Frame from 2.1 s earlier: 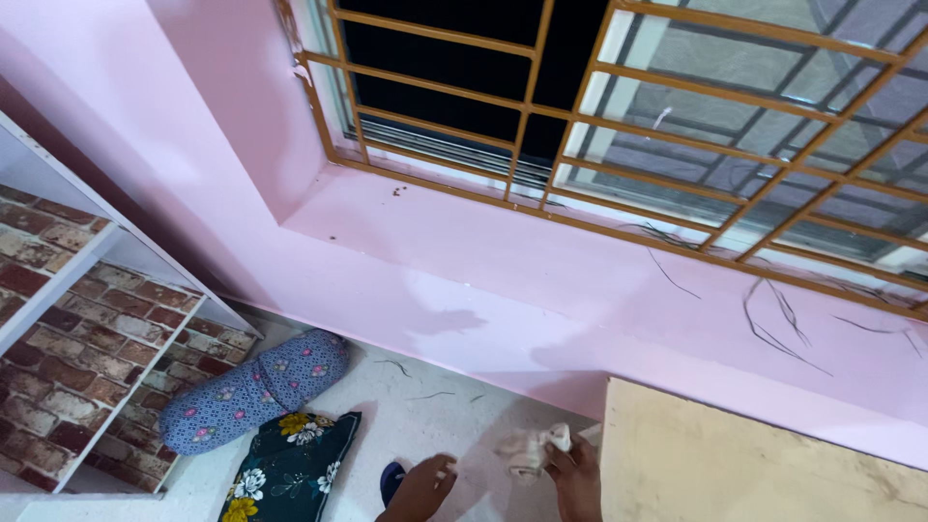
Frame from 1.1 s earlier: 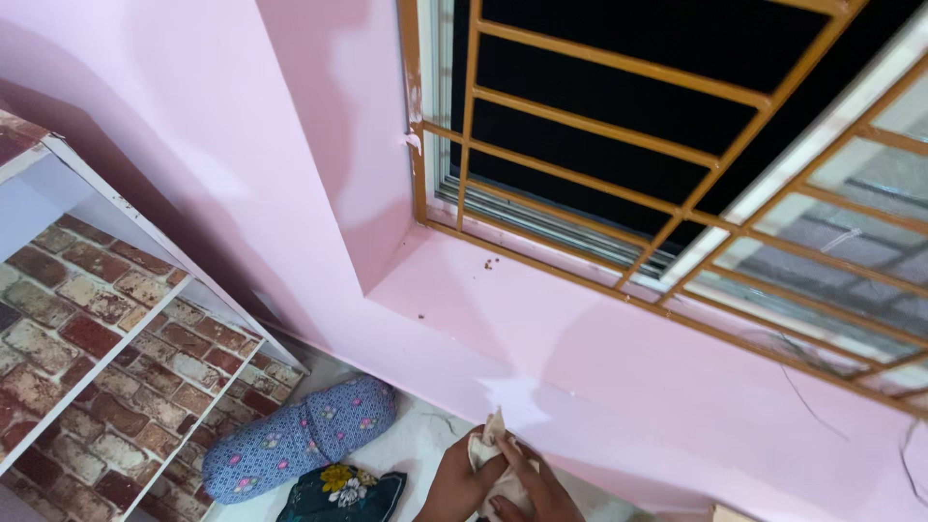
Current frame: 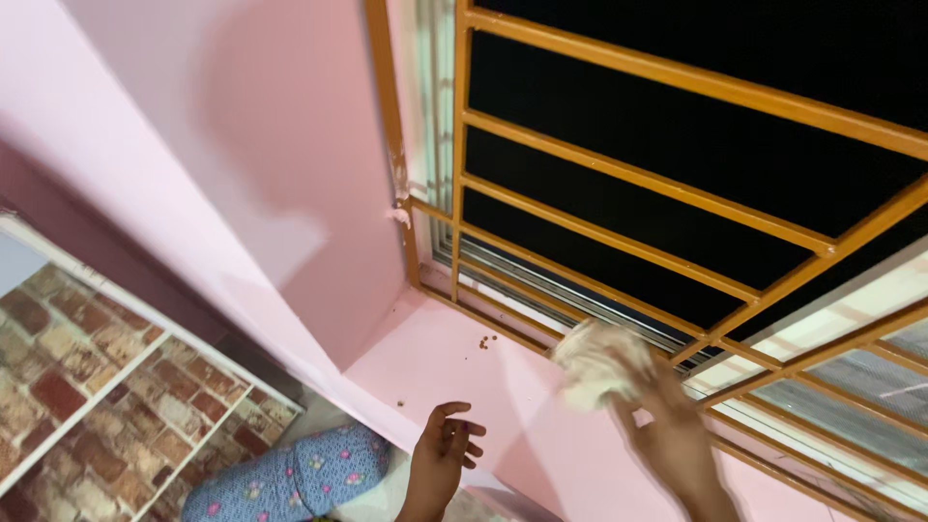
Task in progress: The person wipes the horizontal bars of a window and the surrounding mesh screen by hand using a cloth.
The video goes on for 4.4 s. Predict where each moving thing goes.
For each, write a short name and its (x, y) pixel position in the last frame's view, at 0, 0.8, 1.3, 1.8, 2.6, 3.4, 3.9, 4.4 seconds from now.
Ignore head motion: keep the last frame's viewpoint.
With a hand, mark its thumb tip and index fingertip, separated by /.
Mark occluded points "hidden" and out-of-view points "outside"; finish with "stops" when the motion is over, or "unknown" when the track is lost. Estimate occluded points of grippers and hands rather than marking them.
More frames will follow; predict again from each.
white cleaning cloth: (597, 362) (698, 121) (511, 53) (612, 90) (833, 204) (763, 191) (594, 79) (598, 69)
left hand: (464, 430)/(468, 410) (419, 445)/(432, 432) (409, 446)/(418, 439) unknown
right hand: (607, 402)/(610, 360) (684, 142)/(706, 98) (486, 67)/(492, 10) (601, 104)/(624, 67) (825, 230)/(880, 178) (746, 198)/(787, 153) (570, 91)/(574, 39) (560, 85)/(565, 30)

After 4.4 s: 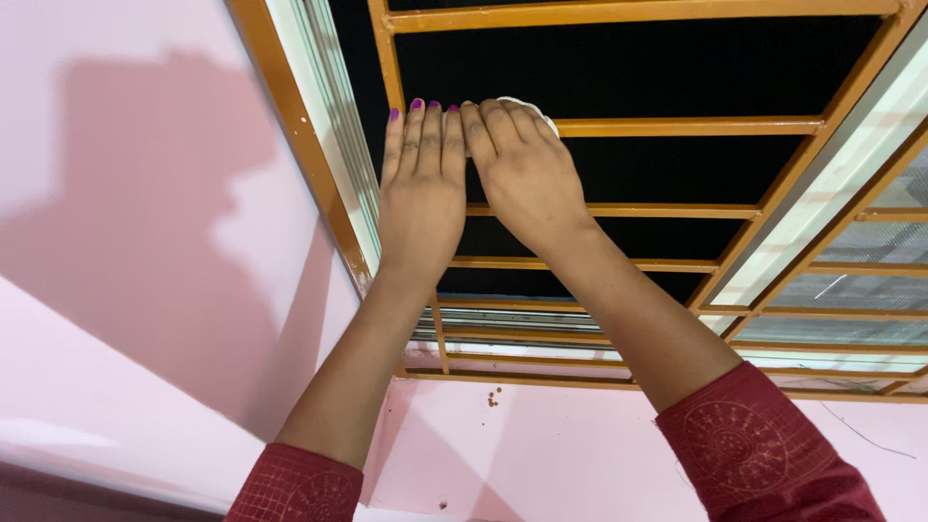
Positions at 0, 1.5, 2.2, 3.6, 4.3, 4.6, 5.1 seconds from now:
white cleaning cloth: (508, 122) (696, 128) (706, 184) (445, 199) (449, 201) (513, 202) (639, 210)
left hand: (448, 153)/(450, 111) (673, 167)/(679, 137) (660, 231)/(675, 197) (413, 225)/(418, 194) (432, 229)/(441, 199) (494, 228)/(503, 196) (619, 236)/(629, 205)
right hand: (483, 145)/(469, 102) (708, 169)/(699, 122) (698, 232)/(695, 191) (454, 231)/(432, 193) (480, 234)/(451, 194) (545, 233)/(517, 194) (668, 237)/(644, 202)

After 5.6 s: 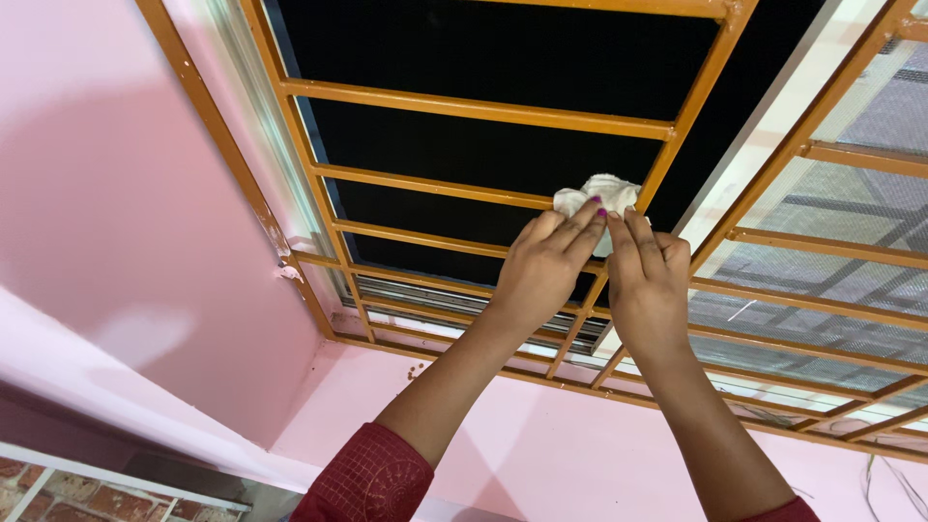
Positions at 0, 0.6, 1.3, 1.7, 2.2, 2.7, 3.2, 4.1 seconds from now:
white cleaning cloth: (600, 203) (592, 229) (539, 259) (457, 247) (377, 230) (381, 234) (464, 249) (579, 277)
left hand: (580, 248)/(600, 215) (567, 273)/(583, 245) (517, 270)/(529, 246) (439, 257)/(449, 236) (351, 247)/(357, 225) (368, 254)/(379, 231) (445, 268)/(460, 246) (561, 315)/(578, 290)
right hand: (619, 250)/(612, 216) (607, 286)/(605, 250) (559, 287)/(547, 247) (482, 280)/(466, 236) (394, 264)/(378, 223) (417, 269)/(393, 226) (500, 284)/(476, 240) (598, 315)/(595, 288)

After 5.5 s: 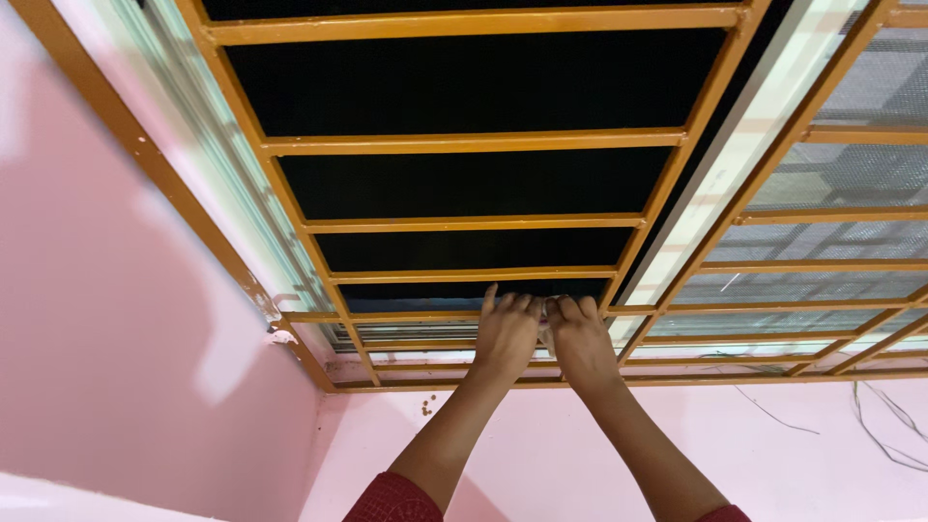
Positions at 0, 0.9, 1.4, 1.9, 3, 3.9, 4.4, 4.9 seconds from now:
white cleaning cloth: (547, 316) (396, 310) (375, 304) (450, 307) (561, 298) (551, 334) (544, 345) (520, 348)
left hand: (531, 317)/(536, 299) (380, 328)/(382, 305) (366, 314)/(365, 304) (436, 322)/(440, 312) (553, 320)/(558, 308) (543, 353)/(546, 330) (533, 348)/(535, 336) (504, 354)/(508, 334)
right hand: (565, 331)/(552, 302) (409, 337)/(402, 316) (400, 334)/(386, 304) (470, 335)/(453, 308) (586, 332)/(573, 303) (572, 366)/(560, 331) (560, 350)/(551, 330) (533, 353)/(524, 334)

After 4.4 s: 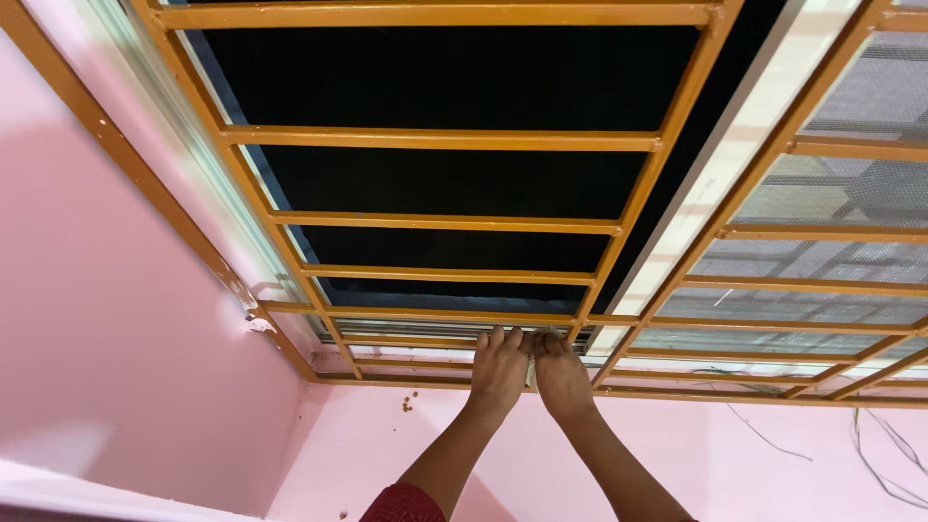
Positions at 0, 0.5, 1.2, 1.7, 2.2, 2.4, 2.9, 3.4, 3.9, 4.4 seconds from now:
white cleaning cloth: (531, 352) (506, 353) (407, 340) (387, 328) (459, 334) (495, 337) (537, 350) (537, 378) (517, 364) (514, 368)
left hand: (519, 355)/(522, 342) (488, 359)/(494, 338) (392, 351)/(396, 330) (369, 347)/(374, 320) (441, 354)/(451, 325) (477, 355)/(484, 331) (523, 367)/(533, 343) (523, 405)/(531, 378) (506, 388)/(510, 356) (500, 380)/(499, 351)
right hand: (547, 359)/(539, 338) (519, 360)/(512, 340) (423, 352)/(415, 330) (400, 352)/(391, 321) (476, 356)/(467, 327) (511, 361)/(501, 334) (558, 377)/(546, 347) (558, 413)/(547, 381) (540, 387)/(533, 356) (526, 376)/(525, 356)

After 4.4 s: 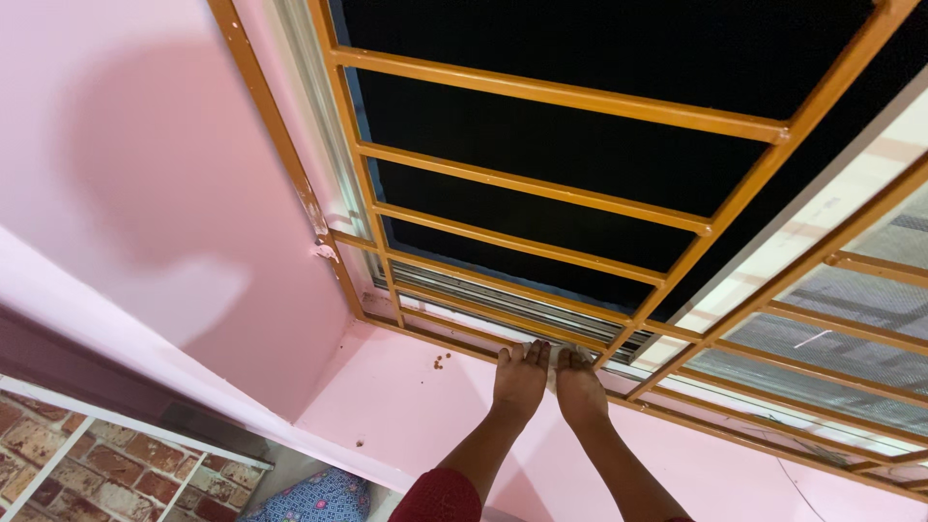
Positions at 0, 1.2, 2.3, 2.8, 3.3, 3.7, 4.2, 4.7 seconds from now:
white cleaning cloth: (552, 362) (437, 321) (505, 347) (547, 365) (588, 392) (661, 323) (649, 322) (663, 343)
left hand: (535, 370)/(541, 342) (412, 343)/(425, 311) (468, 370)/(497, 339) (528, 375)/(541, 357) (569, 407)/(574, 395) (634, 349)/(651, 328) (609, 348)/(633, 327) (643, 364)/(661, 349)
right hand: (563, 374)/(566, 354) (436, 338)/(443, 314) (518, 368)/(515, 341) (558, 386)/(556, 366) (593, 417)/(592, 402) (670, 363)/(675, 332) (641, 345)/(653, 317) (665, 386)/(669, 348)

